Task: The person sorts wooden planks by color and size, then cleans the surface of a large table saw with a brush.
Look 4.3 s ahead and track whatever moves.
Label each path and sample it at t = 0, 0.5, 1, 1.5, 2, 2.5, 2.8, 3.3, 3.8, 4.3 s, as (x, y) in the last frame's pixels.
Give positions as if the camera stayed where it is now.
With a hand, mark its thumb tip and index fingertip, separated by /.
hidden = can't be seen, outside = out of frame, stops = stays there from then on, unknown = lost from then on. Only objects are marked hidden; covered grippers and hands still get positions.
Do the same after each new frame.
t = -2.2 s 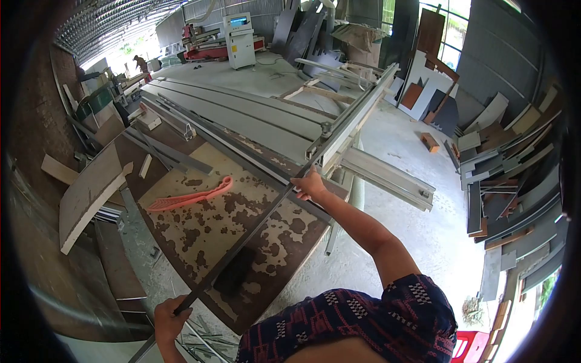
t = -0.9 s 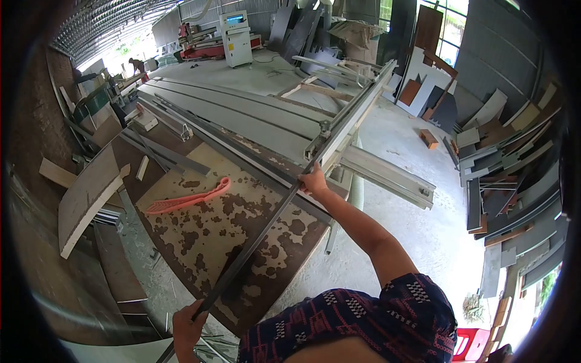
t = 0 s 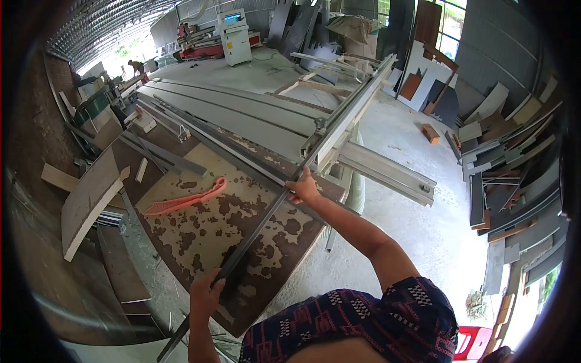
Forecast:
long narrow dark gray strip: (289, 188) (293, 184) (301, 179) (300, 170) (303, 167) (304, 166) (306, 165) (306, 161) (316, 157) (320, 151)
left hand: (223, 283)/(219, 271) (223, 284)/(216, 270) (198, 325)/(194, 321) (192, 321)/(187, 318) (211, 294)/(203, 290) (232, 258)/(224, 258) (243, 241)/(234, 244) (251, 233)/(242, 234) (237, 273)/(228, 266) (255, 245)/(246, 236)
right hand: (288, 184)/(307, 166) (288, 183)/(309, 165) (300, 174)/(320, 157) (302, 165)/(320, 150) (302, 165)/(314, 154) (300, 167)/(314, 156) (297, 167)/(314, 154) (296, 167)/(314, 152) (305, 157)/(318, 147) (308, 155)/(324, 143)

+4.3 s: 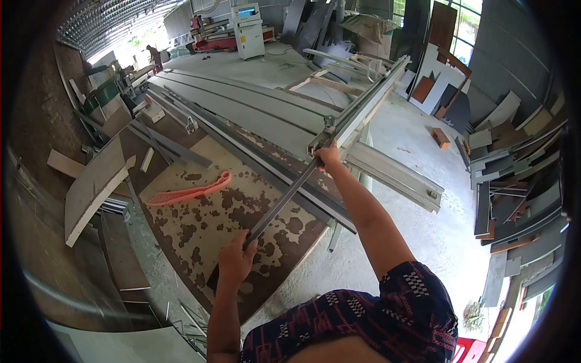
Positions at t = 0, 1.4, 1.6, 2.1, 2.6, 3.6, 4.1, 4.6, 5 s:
long narrow dark gray strip: (328, 150) (338, 130) (341, 126) (347, 118) (351, 115) (355, 108) (356, 110) (370, 107) (379, 97)
left hand: (255, 243)/(246, 233) (289, 189)/(282, 194) (295, 181)/(288, 185) (307, 168)/(300, 171) (312, 162)/(306, 166) (324, 150)/(318, 152) (325, 146)/(320, 149) (348, 157)/(339, 160) (342, 179)/(333, 181)
right hand: (315, 153)/(333, 141) (334, 133)/(338, 131) (338, 130)/(340, 129) (344, 123)/(348, 123) (347, 119)/(351, 119) (353, 110)/(355, 112) (355, 109)/(356, 113) (371, 103)/(371, 106) (381, 94)/(382, 95)

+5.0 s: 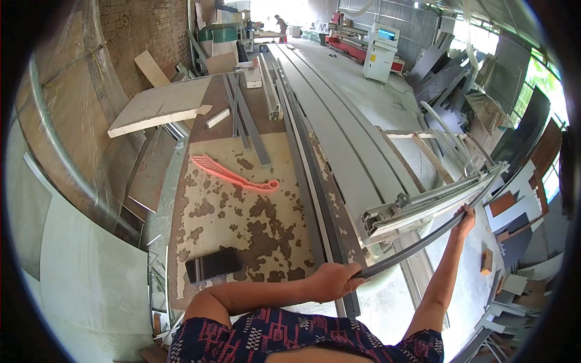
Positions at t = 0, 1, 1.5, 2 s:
long narrow dark gray strip: (463, 214) (305, 132) (201, 147) (176, 174)
left hand: (363, 282)/(356, 274) (240, 300)/(245, 280) (206, 300)/(204, 284) (188, 299)/(186, 287)
right hand: (466, 205)/(467, 205) (308, 121)/(321, 105) (209, 146)/(211, 137) (183, 174)/(181, 161)

